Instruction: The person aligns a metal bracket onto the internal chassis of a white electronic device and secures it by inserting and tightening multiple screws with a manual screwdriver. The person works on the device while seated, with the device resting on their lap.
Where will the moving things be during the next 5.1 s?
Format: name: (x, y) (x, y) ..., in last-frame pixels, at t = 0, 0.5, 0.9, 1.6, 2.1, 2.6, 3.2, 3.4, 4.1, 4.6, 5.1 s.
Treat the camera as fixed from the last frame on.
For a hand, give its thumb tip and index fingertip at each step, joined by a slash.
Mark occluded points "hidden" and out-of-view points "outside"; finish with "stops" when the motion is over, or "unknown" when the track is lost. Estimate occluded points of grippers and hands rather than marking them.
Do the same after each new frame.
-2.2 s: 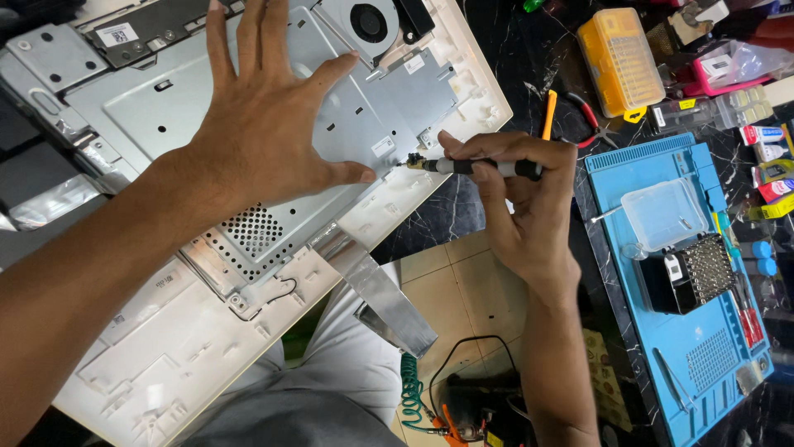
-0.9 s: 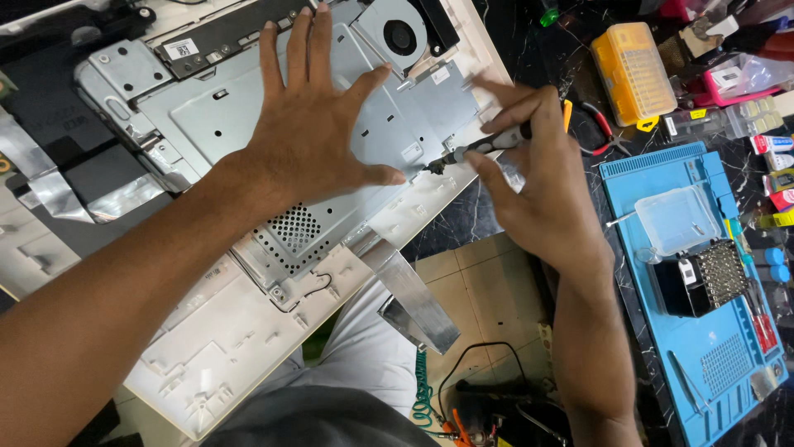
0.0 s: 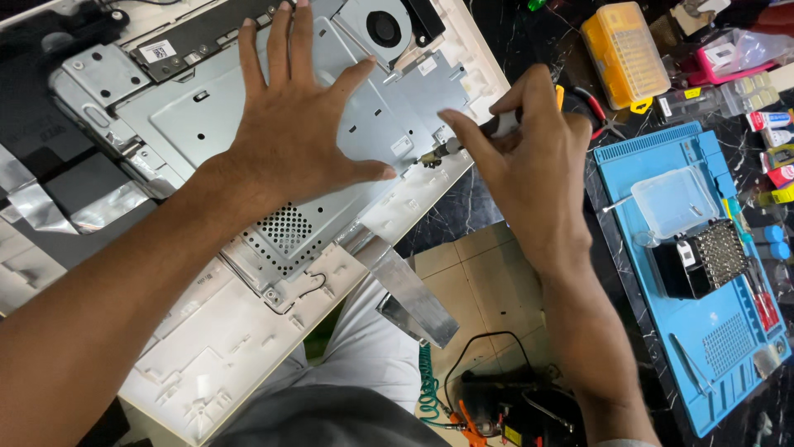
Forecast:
grey and black precision screwdriver: (478, 133) (482, 127) (488, 129) (512, 143) (541, 192) (530, 205) (534, 209) (536, 210) (529, 213) (557, 220) (565, 226)
tiny metal screw: hidden hidden hidden hidden hidden hidden (447, 150) (454, 158) (472, 179) (496, 170) (502, 172)
left hand: (395, 178)/(375, 60) (397, 176)/(374, 56) (396, 178)/(375, 59) (423, 184)/(426, 107) (468, 183)/(483, 162) (461, 175)/(477, 164) (440, 155)/(441, 142) (452, 166)/(440, 133) (469, 175)/(456, 144) (489, 172)/(490, 157) (503, 180)/(506, 164)
right hand: (446, 125)/(497, 120) (456, 120)/(501, 117) (451, 136)/(501, 110) (505, 145)/(547, 134) (574, 186)/(597, 197) (564, 205)/(576, 214) (573, 221)/(587, 230) (576, 221)/(589, 232) (547, 213)/(578, 228) (588, 235)/(612, 247) (589, 239)/(613, 253)

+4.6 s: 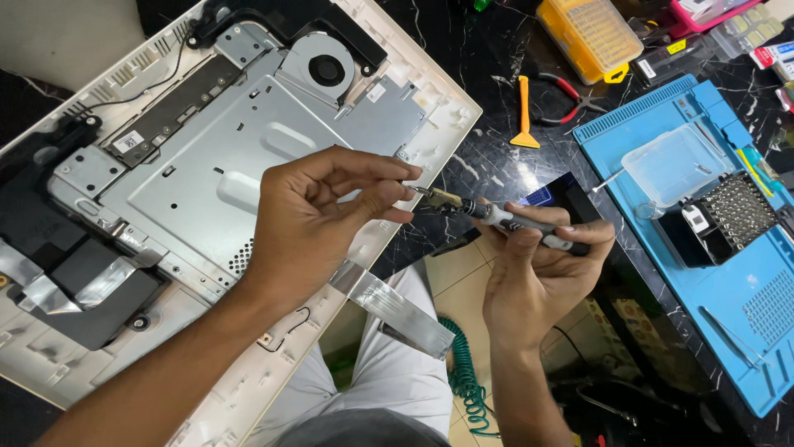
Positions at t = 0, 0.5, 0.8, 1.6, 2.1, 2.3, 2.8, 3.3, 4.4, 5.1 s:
grey and black precision screwdriver: (502, 219) (510, 223) (501, 218) (471, 139) (463, 133) (454, 131) (454, 117) (441, 117) (509, 134) (508, 192)
tiny metal screw: (411, 187) (423, 187) (428, 187) (408, 157) hidden hidden hidden hidden hidden hidden
left hand: (403, 191)/(403, 176) (423, 194)/(426, 177) (430, 192)/(434, 182) (406, 190)/(404, 154) (406, 195)/(411, 154) (408, 196)/(409, 152) (391, 187)/(399, 131) (389, 188)/(397, 130) (434, 154)/(438, 127) (442, 179)/(442, 179)
right hand: (532, 228)/(563, 235) (533, 233)/(567, 241) (531, 228)/(552, 236) (462, 141)/(499, 98) (444, 141)/(468, 107) (441, 138)/(454, 116) (431, 122)/(459, 96) (413, 124)/(442, 92) (531, 120)/(560, 125) (537, 177)/(553, 187)

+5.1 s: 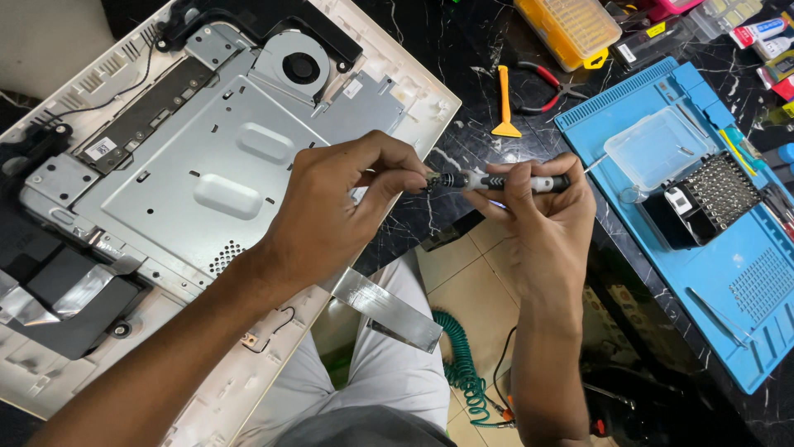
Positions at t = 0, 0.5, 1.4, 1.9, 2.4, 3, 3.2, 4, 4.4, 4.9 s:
grey and black precision screwdriver: (490, 183) (507, 179) (487, 184) (490, 109) (448, 106) (419, 107) (422, 97) (412, 98) stops
tiny metal screw: hidden (395, 150) (400, 149) (403, 125) (385, 137) hidden hidden hidden hidden hidden
left hand: (420, 172)/(420, 172) (394, 155)/(374, 134) (397, 153)/(379, 117) (406, 188)/(389, 121) (404, 186)/(384, 124) (402, 189)/(383, 126) (401, 189)/(384, 127) (400, 191)/(368, 111) (397, 185)/(365, 115) (371, 188)/(356, 120)
right hand: (517, 166)/(534, 176) (549, 183)/(564, 192) (518, 188)/(541, 202) (488, 104)/(534, 75) (434, 104)/(468, 65) (411, 114)/(429, 91) (393, 93)/(434, 75) (375, 90)/(418, 70) (394, 95)/(413, 64) (393, 107)/(420, 75)

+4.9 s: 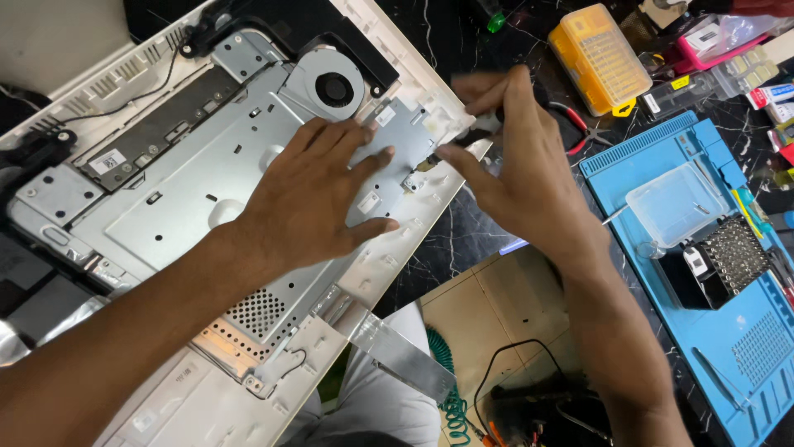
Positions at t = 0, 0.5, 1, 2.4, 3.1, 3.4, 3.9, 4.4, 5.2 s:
grey and black precision screwdriver: (465, 139) (455, 144) (462, 149) (468, 153) (471, 168) (475, 179) (488, 179) (475, 176) (448, 47)
tiny metal screw: hidden hidden hidden hidden hidden hidden (374, 127) (377, 125) (367, 85)
left hand: (398, 225)/(389, 151) (397, 228)/(389, 152) (398, 226)/(388, 150) (381, 141)/(378, 142) (385, 140)/(384, 141) (377, 150)/(390, 152) (373, 132)/(375, 123) (373, 129)/(384, 119) (389, 192)/(373, 137)
right hand: (439, 149)/(476, 122) (444, 152)/(474, 128) (457, 159)/(492, 141) (481, 153)/(514, 149) (484, 165)/(523, 173) (490, 180)/(530, 190) (510, 189)/(557, 205) (495, 184)/(539, 204) (453, 36)/outside

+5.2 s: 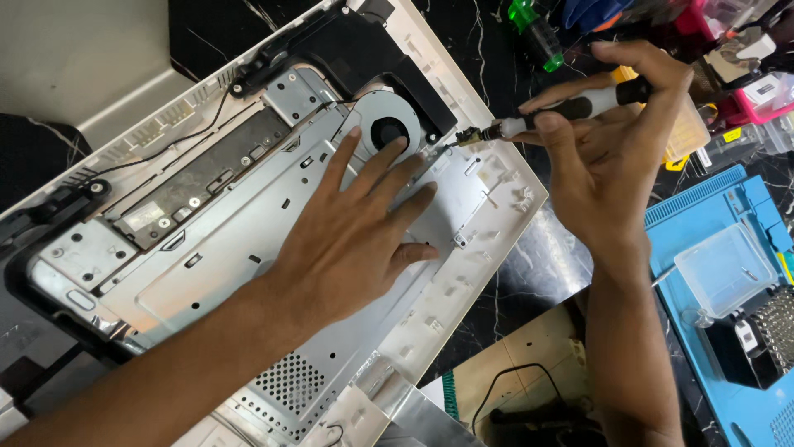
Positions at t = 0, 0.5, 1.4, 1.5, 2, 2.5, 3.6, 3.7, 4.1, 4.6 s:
grey and black precision screwdriver: (540, 119) (534, 130) (373, 84) (353, 88) (140, 219) (4, 290) outside outside outside outside
tiny metal screw: (438, 148) (429, 155) (242, 143) (236, 148) (26, 313) outside hidden hidden hidden hidden
left hand: (442, 256)/(427, 191) (440, 283)/(421, 198) (307, 351)/(268, 211) (269, 319)/(251, 224) (234, 350)/(210, 296) (229, 362)/(182, 302) (216, 372)/(171, 308) (222, 371)/(180, 305) (215, 372)/(169, 307) (217, 373)/(176, 308)
right hand: (545, 106)/(610, 63) (534, 121)/(597, 78) (370, 90)/(416, 45) (349, 88)/(388, 41) (153, 219)/(128, 152) (18, 294)/outside outside outside outside outside

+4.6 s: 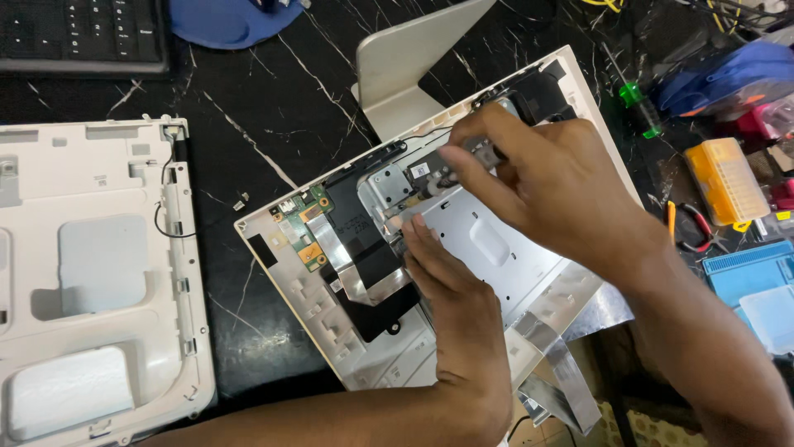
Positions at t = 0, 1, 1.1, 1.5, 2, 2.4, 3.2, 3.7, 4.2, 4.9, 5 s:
grey and black precision screwdriver: (449, 175) (444, 191) (443, 179) (463, 183) (452, 180) (454, 179) (463, 178) (469, 181) (603, 206) (583, 232) (596, 244)
left hand: (447, 283)/(429, 232) (437, 283)/(428, 230) (435, 283)/(427, 232) (433, 279)/(424, 230) (446, 282)/(431, 234) (443, 282)/(429, 233) (445, 279)/(427, 232) (446, 280)/(430, 234) (465, 211)/(471, 180) (517, 193)/(524, 195) (534, 203)/(537, 204)
right hand: (451, 180)/(461, 140) (423, 166)/(474, 163) (426, 179)/(458, 163) (426, 195)/(484, 168) (420, 185)/(466, 168) (432, 182)/(465, 166) (426, 180)/(467, 163) (430, 184)/(478, 166) (618, 198)/(663, 221) (596, 230)/(633, 252) (613, 242)/(646, 265)

